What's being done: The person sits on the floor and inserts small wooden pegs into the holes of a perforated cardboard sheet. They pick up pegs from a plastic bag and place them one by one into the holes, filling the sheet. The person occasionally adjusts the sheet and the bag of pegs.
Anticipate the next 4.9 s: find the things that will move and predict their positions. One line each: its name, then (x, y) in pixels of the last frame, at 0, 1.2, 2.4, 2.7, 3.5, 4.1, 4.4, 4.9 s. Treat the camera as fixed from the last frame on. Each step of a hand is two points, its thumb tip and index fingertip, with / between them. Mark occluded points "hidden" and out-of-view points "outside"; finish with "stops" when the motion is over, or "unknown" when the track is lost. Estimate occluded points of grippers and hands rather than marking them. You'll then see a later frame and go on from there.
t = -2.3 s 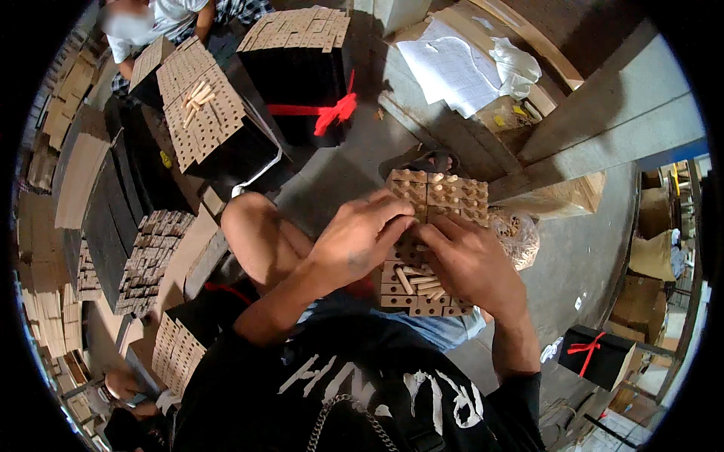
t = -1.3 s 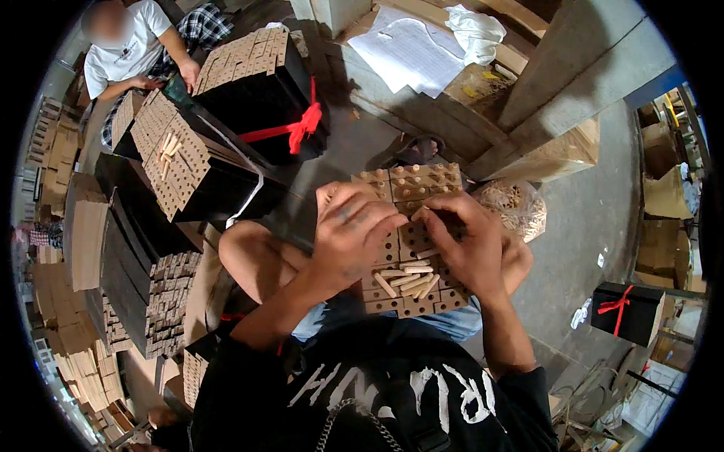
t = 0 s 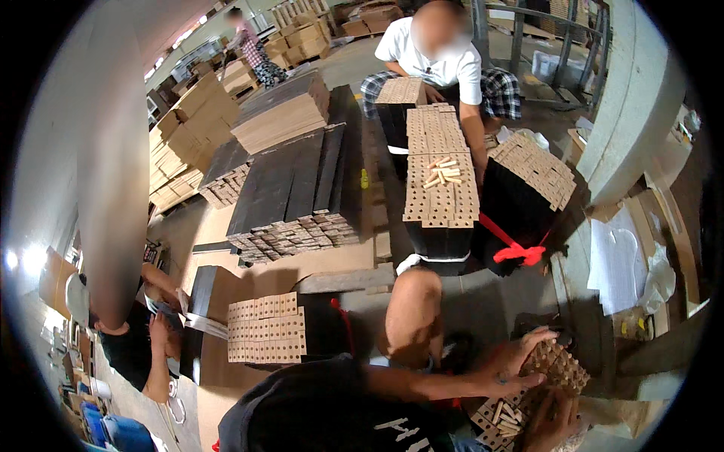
small wooden peg: hidden hidden (539, 424) (563, 414) hidden hidden hidden hidden
small wooden peg: hidden hidden hidden (540, 422) (538, 415) (556, 407) hidden hidden
left hand: (542, 379)/(550, 332) (482, 407)/(493, 400) (524, 421)/(548, 399) (525, 401)/(548, 389) (519, 398)/(529, 387) (502, 413)/(519, 402) (491, 418)/(512, 409) (487, 404)/(508, 400)
right hand: (558, 400)/(567, 382) (530, 418)/(537, 402) (538, 435)/(550, 426) (560, 423)/(570, 419) (536, 433)/(547, 416) (561, 417)/(569, 412) (553, 428)/(561, 420) (555, 431)/(565, 412)

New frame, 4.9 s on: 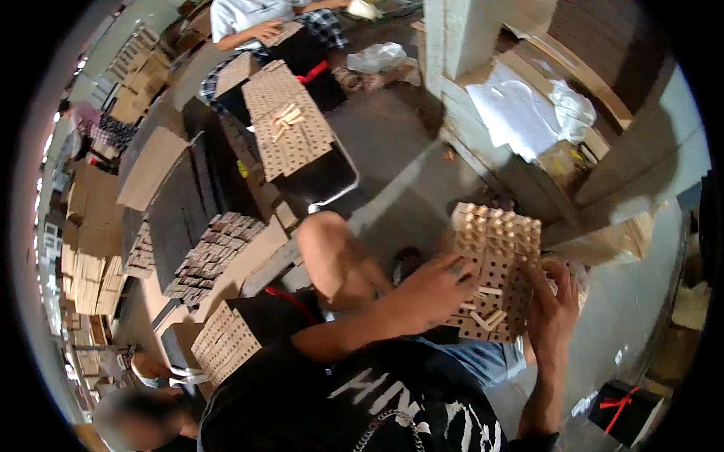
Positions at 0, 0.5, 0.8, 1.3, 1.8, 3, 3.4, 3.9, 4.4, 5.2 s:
small wooden peg: (490, 290) (497, 272) (502, 260) (495, 260) hidden hidden hidden hidden hidden hidden
small wooden peg: hidden (461, 301) (461, 301) (461, 301) (461, 301) (461, 301) (461, 301) (475, 267) (461, 266) (463, 265)
left hand: (449, 302)/(467, 287) (461, 286)/(469, 267) (457, 279)/(468, 264) (448, 251)/(451, 240) (441, 280)/(469, 248) (388, 320)/(395, 312) (390, 324)/(398, 314) (387, 330)/(400, 321) (388, 331)/(400, 322) (384, 323)/(397, 316)
right hand: (540, 290)/(536, 268) (494, 293)/(491, 268) (505, 268)/(510, 252) (499, 271)/(502, 259) (508, 281)/(502, 259) (490, 260)/(495, 252) (487, 272)/(485, 254) (483, 274)/(489, 260) (479, 271)/(475, 268) (510, 331)/(493, 313)

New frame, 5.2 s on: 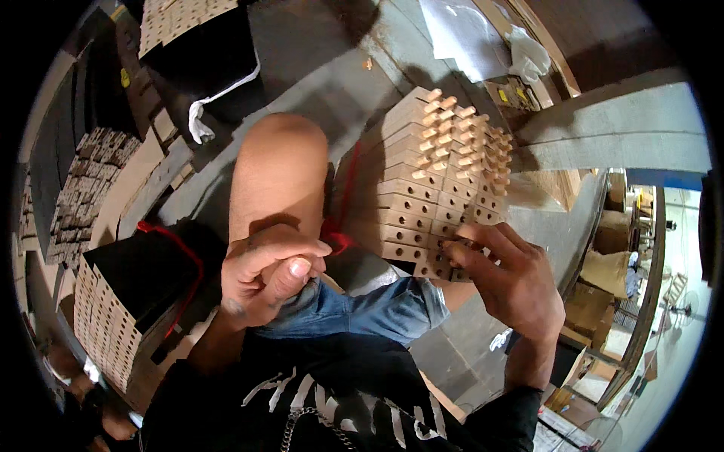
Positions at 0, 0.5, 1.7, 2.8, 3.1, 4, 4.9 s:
black board bundle with red strap: (136, 296) (136, 296) (136, 296) (136, 296) (136, 296) (136, 296) (148, 313)
small wooden peg: (456, 258) (463, 243) (479, 190) hidden hidden hidden hidden
left hand: (304, 265)/(321, 252) (305, 260)/(327, 247) (303, 261)/(328, 247) (293, 254)/(312, 244) (295, 253)/(314, 241) (220, 330)/(217, 321) (202, 263)/(210, 259)
right hand: (474, 272)/(458, 247) (473, 257)/(467, 232) (479, 189)/(493, 184) (501, 192)/(507, 188) (505, 194)/(509, 191) (533, 179)/(530, 164) (541, 214)/(533, 203)

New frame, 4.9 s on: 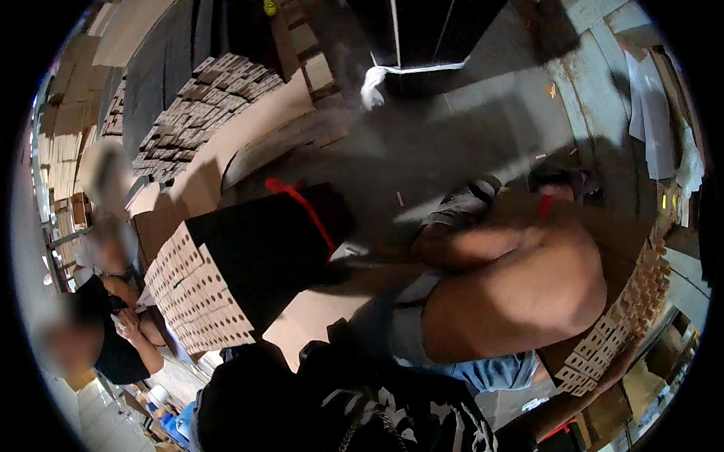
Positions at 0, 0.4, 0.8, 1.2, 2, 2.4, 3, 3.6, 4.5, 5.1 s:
black board bundle with red strap: (243, 271) (285, 249) (447, 148) (528, 101) (596, 93) (596, 76) (610, 72) stops
left hand: (320, 229)/(329, 227) (395, 181)/(412, 183) (397, 144)/(420, 147) (401, 126)/(429, 130) (461, 99)/(500, 98) (508, 75)/(524, 86) (471, 153)/(474, 147) (344, 257)/(346, 250) unknown
right hand: (642, 341)/(641, 323) (630, 352)/(629, 333) (625, 353)/(626, 334) (628, 345)/(627, 319) (660, 82)/(636, 66) unknown

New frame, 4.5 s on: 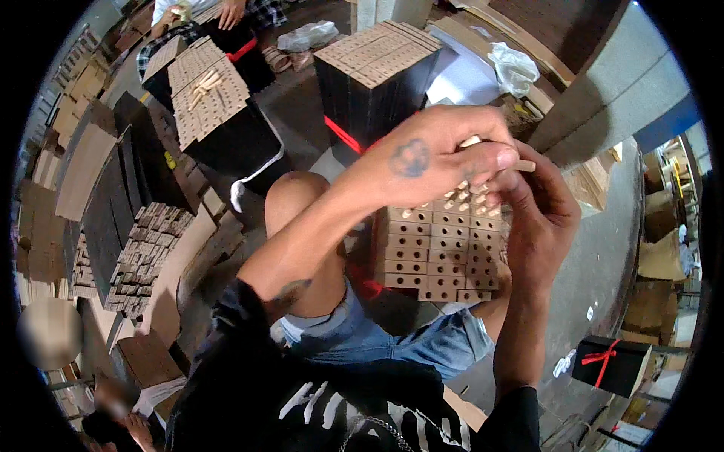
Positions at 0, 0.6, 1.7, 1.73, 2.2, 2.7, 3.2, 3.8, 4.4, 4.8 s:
small wooden peg: (520, 165) (442, 211) hidden hidden hidden hidden hidden hidden hidden hidden
small wooden peg: (469, 142) hidden (452, 221) (452, 221) hidden hidden hidden hidden hidden hidden
left hand: (514, 168)/(502, 174) (375, 110)/(385, 93) (429, 159)/(431, 105) (428, 151)/(428, 103) (408, 115)/(407, 98) (383, 100)/(381, 94) (433, 137)/(419, 124) (441, 148)/(427, 126) (445, 152)/(428, 133) (422, 144)/(424, 122)
right hand: (500, 180)/(507, 148) (438, 221)/(448, 210) (469, 222)/(477, 210) (467, 221)/(477, 211) (453, 223)/(451, 205) (421, 223)/(423, 216) (420, 275)/(429, 257) (449, 323)/(449, 316) (406, 319)/(407, 314) (410, 315)/(413, 308)

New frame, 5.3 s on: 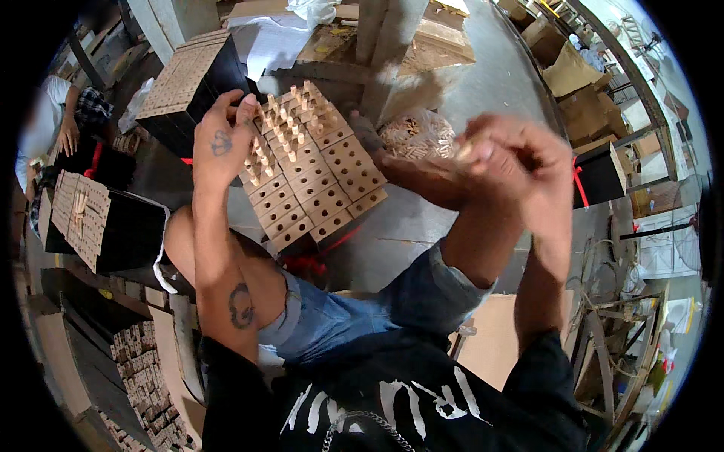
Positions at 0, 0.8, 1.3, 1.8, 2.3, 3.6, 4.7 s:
small wooden peg: (464, 150) (295, 146) (309, 159) hidden hidden hidden hidden
handful of wooden pegs: hidden hidden hidden hidden hidden (388, 69) (289, 143)
left hand: (252, 97)/(241, 97) (247, 98)/(251, 124) (246, 104)/(257, 117) (232, 112)/(239, 129) (226, 117)/(232, 137) (221, 97)/(243, 108) (284, 124)/(278, 104)
right hand: (481, 148)/(471, 136) (305, 139)/(300, 123) (337, 173)/(318, 154) (421, 132)/(418, 131) (392, 145)/(397, 140) (378, 70)/(378, 79) (348, 125)/(334, 112)

